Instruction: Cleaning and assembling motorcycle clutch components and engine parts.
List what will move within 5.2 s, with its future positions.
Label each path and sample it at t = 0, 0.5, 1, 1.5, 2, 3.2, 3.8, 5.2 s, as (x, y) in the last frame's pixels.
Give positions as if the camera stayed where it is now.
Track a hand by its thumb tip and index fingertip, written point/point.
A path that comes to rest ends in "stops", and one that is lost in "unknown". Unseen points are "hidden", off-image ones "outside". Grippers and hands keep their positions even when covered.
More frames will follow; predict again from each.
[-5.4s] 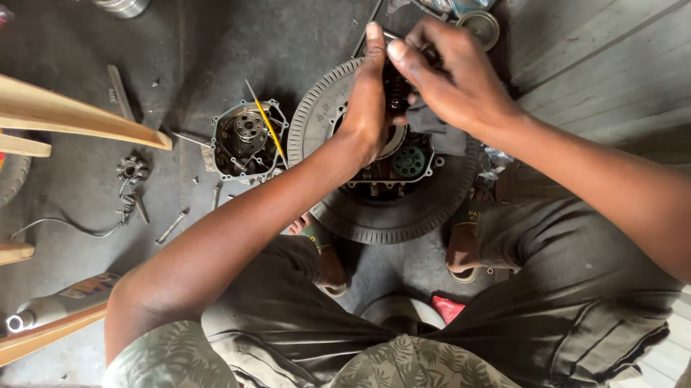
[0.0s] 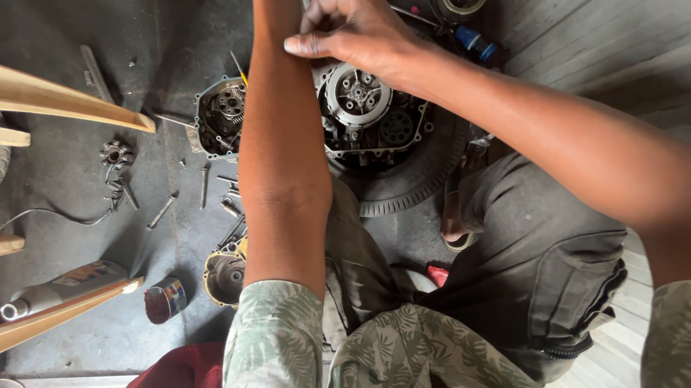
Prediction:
dark grey cloth rag: hidden hidden hidden (301, 164) (312, 152) hidden hidden hidden
round silver clutch assembly: (358, 94) (358, 94) (354, 106) (348, 112) (350, 106) (355, 109) (351, 116) (352, 111)
right hand: (292, 48)/(303, 43) (337, 104)/(337, 94) (396, 123)/(376, 99) (378, 166)/(369, 106) (378, 163)/(368, 104) (371, 162)/(369, 114) (372, 128)/(381, 113) (373, 121)/(381, 75)

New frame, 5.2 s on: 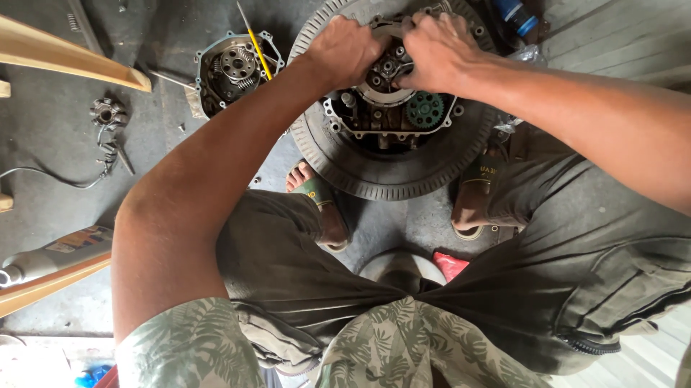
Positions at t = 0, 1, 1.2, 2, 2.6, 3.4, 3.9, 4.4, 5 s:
dark grey cloth rag: hidden hidden hidden hidden (335, 90) (428, 28) (509, 32) (437, 21) (409, 42)
round silver clutch assembly: (389, 68) (388, 60) (390, 60) (396, 59) (396, 50) (399, 49) (399, 49) (392, 45) (390, 44)
left hand: (362, 61)/(373, 42) (371, 57)/(342, 52) (375, 54)/(346, 45) (372, 69)/(354, 48) (376, 45)/(355, 47) unknown
right hand: (407, 82)/(421, 31) (407, 58)/(440, 54) (408, 59)/(437, 54) (416, 44)/(440, 46) (416, 46)/(437, 46) (414, 43)/(437, 22) (560, 5)/(563, 11) (410, 52)/(421, 45) (392, 61)/(423, 6)

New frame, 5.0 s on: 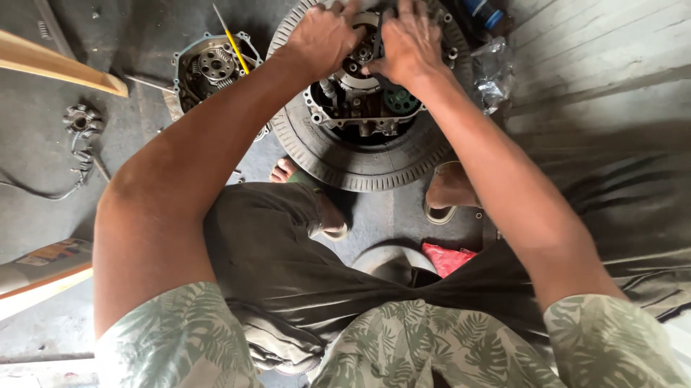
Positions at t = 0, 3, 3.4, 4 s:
dark grey cloth rag: (382, 52) hidden hidden (470, 60)
round silver clutch assembly: (364, 54) (355, 55) (355, 56) (353, 74)
left hand: (342, 46)/(351, 35) (396, 56)/(369, 6) (393, 59)/(370, 10) (408, 51)/(367, 6)

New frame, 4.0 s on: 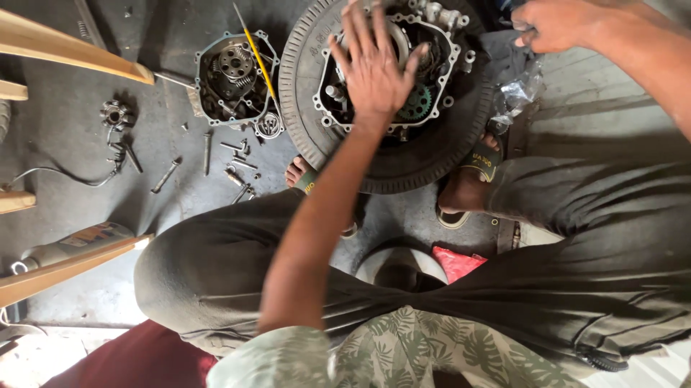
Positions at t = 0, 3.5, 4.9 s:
round silver clutch assembly: (378, 56) (378, 56) (372, 73)
left hand: (426, 51)/(384, 5) (323, 79)/(339, 66) (350, 92)/(345, 76)
right hand: (519, 46)/(527, 33) (433, 62)/(425, 60) (411, 104)/(376, 91)

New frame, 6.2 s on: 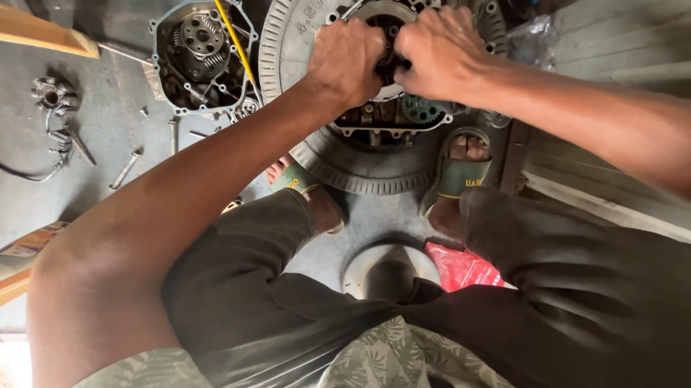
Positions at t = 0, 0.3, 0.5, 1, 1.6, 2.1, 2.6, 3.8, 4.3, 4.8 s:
round silver clutch assembly: (389, 52) (385, 54) (380, 55) (378, 51) (373, 50) (372, 47) (374, 45) (385, 53) stops
left hand: (371, 71)/(370, 44) (365, 58)/(363, 38) (357, 44)/(360, 27) (347, 41)/(347, 36) (352, 38)/(329, 16) (325, 27)/(326, 13) (337, 30)/(333, 20) unknown
right hand: (406, 70)/(422, 62) (401, 67)/(408, 51) (397, 42)/(391, 23) (405, 27)/(413, 28) (400, 39)/(425, 14) (400, 35)/(434, 35) (402, 33)/(424, 34) unknown

